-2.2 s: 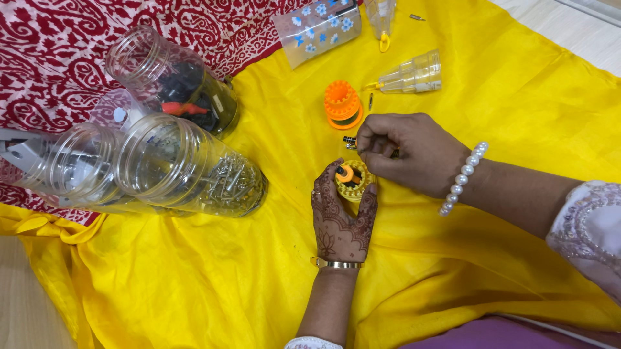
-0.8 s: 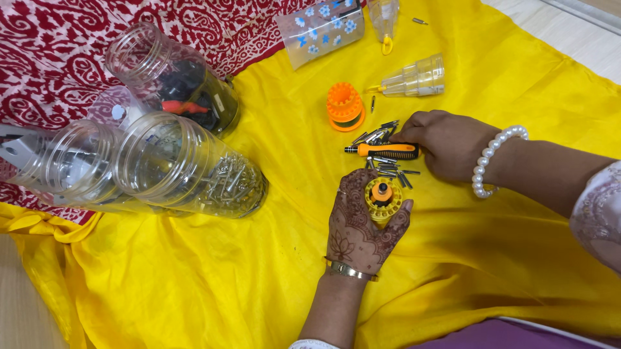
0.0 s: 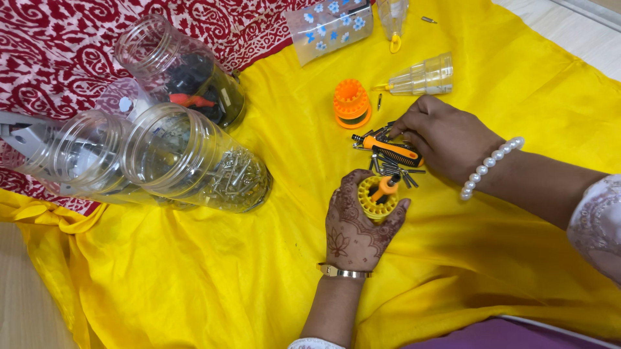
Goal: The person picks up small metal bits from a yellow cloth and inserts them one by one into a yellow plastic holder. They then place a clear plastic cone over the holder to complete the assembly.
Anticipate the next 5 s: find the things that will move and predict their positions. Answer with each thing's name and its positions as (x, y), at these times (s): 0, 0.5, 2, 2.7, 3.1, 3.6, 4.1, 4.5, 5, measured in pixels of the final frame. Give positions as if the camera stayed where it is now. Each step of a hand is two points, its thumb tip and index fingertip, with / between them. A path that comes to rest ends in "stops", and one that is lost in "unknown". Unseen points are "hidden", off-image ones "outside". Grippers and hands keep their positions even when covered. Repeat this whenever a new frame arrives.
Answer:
yellow plastic bit holder with orange driver: (377, 197) (359, 183) (353, 192) (355, 195) (356, 194) (355, 195) (351, 193) stops
small metal screwdriver bit: (390, 127) (366, 160) (359, 173) hidden hidden hidden hidden hidden hidden
small metal screwdriver bit: hidden hidden hidden hidden hidden (407, 123) (364, 176) (363, 179) (363, 174)
left hand: (407, 205)/(372, 177) (387, 191)/(347, 162) (376, 191)/(349, 170) (384, 191)/(358, 177) (382, 191)/(359, 176) (384, 191)/(347, 175) (375, 194)/(342, 171) (372, 195)/(346, 176) (366, 199)/(345, 169)
right hand: (407, 140)/(398, 133) (377, 167)/(373, 159) (371, 180)/(367, 171) (405, 147)/(396, 138) (421, 139)/(410, 133) (424, 143)/(413, 129) (374, 174)/(367, 170) (375, 181)/(368, 174) (377, 176)/(370, 169)

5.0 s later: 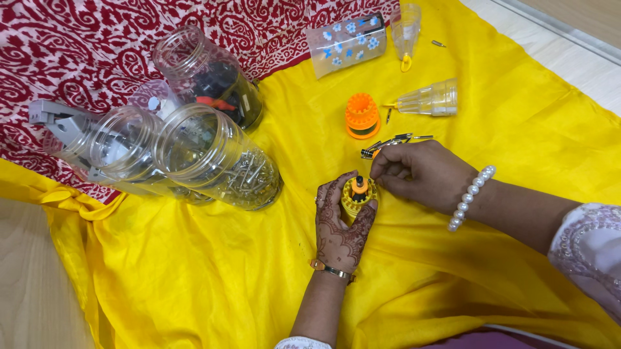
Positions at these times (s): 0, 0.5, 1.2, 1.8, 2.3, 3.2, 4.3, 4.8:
small metal screwdriver bit: (372, 180) (373, 188) (368, 199) hidden hidden hidden hidden hidden
left hand: (373, 205)/(355, 174) (367, 211)/(351, 182) (370, 211)/(353, 179) (377, 208)/(348, 178) (384, 210)/(341, 180) (376, 212)/(348, 178) stops
right hand: (385, 183)/(379, 176) (383, 186)/(379, 180) (378, 199)/(374, 193) (404, 196)/(392, 185) (400, 194)/(401, 181) (403, 194)/(407, 190) (399, 204)/(392, 198) (407, 197)/(413, 194)

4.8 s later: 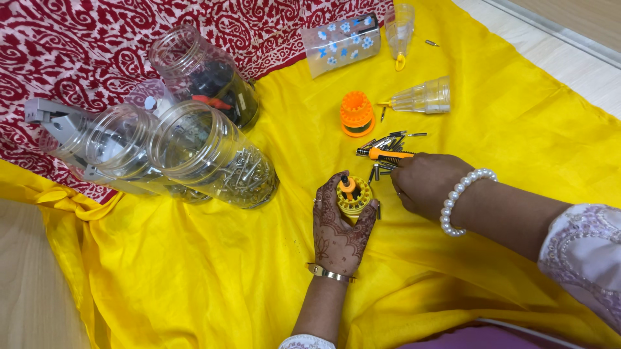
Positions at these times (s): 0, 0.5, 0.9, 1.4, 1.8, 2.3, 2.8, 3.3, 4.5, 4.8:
small metal screwdriver bit: (398, 192) (360, 192) (359, 192) (358, 192) (359, 194) hidden hidden hidden hidden hidden
small metal screwdriver bit: (378, 212) (378, 212) (378, 212) (378, 212) (378, 212) (377, 206) (384, 204) (362, 180) (367, 185) hidden
left hand: (376, 204)/(346, 175) (374, 205)/(343, 172) (370, 205)/(341, 172) (371, 205)/(342, 173) (372, 206)/(343, 174) (366, 202)/(334, 168) (365, 197)/(335, 172) (364, 203)/(335, 171) (369, 200)/(335, 173) (364, 198)/(328, 171)
right hand: (402, 194)/(408, 191) (370, 197)/(368, 187) (368, 198)/(369, 190) (367, 197)/(368, 190) (369, 199)/(370, 193) (376, 220)/(381, 198) (391, 203)/(395, 200) (375, 188)/(370, 177) (380, 186)/(370, 177) (402, 195)/(364, 179)

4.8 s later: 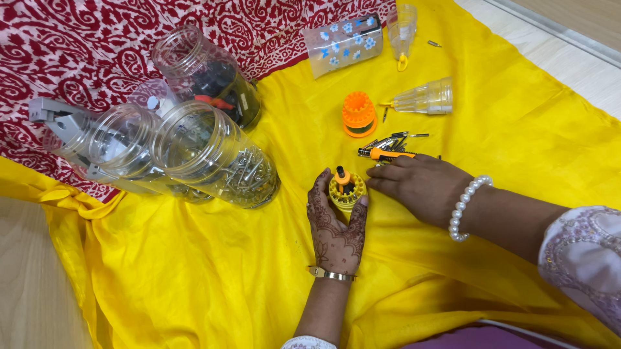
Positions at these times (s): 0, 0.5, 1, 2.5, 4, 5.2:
small metal screwdriver bit: hidden hidden hidden (399, 191) (354, 188) hidden
right hand: (403, 196)/(366, 180) (401, 193)/(398, 188) (405, 201)/(396, 194) (416, 190)/(407, 182) (365, 194)/(365, 187) (426, 195)/(407, 188)

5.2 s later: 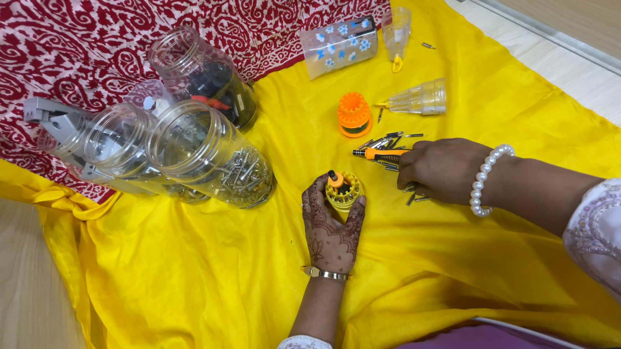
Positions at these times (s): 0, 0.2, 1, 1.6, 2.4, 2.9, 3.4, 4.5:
yellow plastic bit holder with orange driver: (343, 191) (343, 190) (345, 196) (344, 195) (331, 202) (328, 199) (329, 199) (358, 179)
small silver screw: (408, 189) (408, 187) (361, 186) (358, 173) (194, 138) hidden hidden hidden
left hand: (363, 199)/(331, 175) (363, 199)/(331, 175) (369, 201)/(330, 185) (367, 203)/(331, 182) (348, 214)/(316, 186) (345, 213)/(316, 187) (346, 210)/(314, 184) (372, 191)/(345, 163)
right hand: (422, 194)/(403, 187) (419, 192)/(405, 186) (370, 191)/(364, 183) (363, 183)/(354, 166) (198, 143)/(190, 127) (186, 132)/(181, 122) (293, 122)/(294, 107) (421, 187)/(409, 182)

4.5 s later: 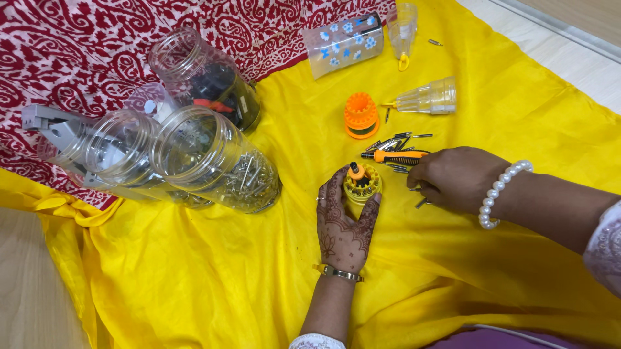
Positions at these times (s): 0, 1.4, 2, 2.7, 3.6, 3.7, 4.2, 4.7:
small metal screwdriver bit: (415, 188) (372, 189) (377, 187) hidden hidden hidden hidden hidden
small metal screwdriver bit: (421, 204) (421, 204) (421, 204) (422, 203) (374, 180) (373, 181) (373, 187) (367, 183)
left hand: (377, 197)/(349, 168) (383, 198)/(345, 182) (386, 201)/(344, 182) (375, 202)/(343, 175) stops
right hand: (426, 191)/(414, 185) (382, 192)/(381, 184) (391, 190)/(384, 183) (429, 215)/(411, 206) (387, 184)/(380, 179) (388, 185)/(382, 181) (381, 190)/(380, 183) (375, 188)/(373, 181)

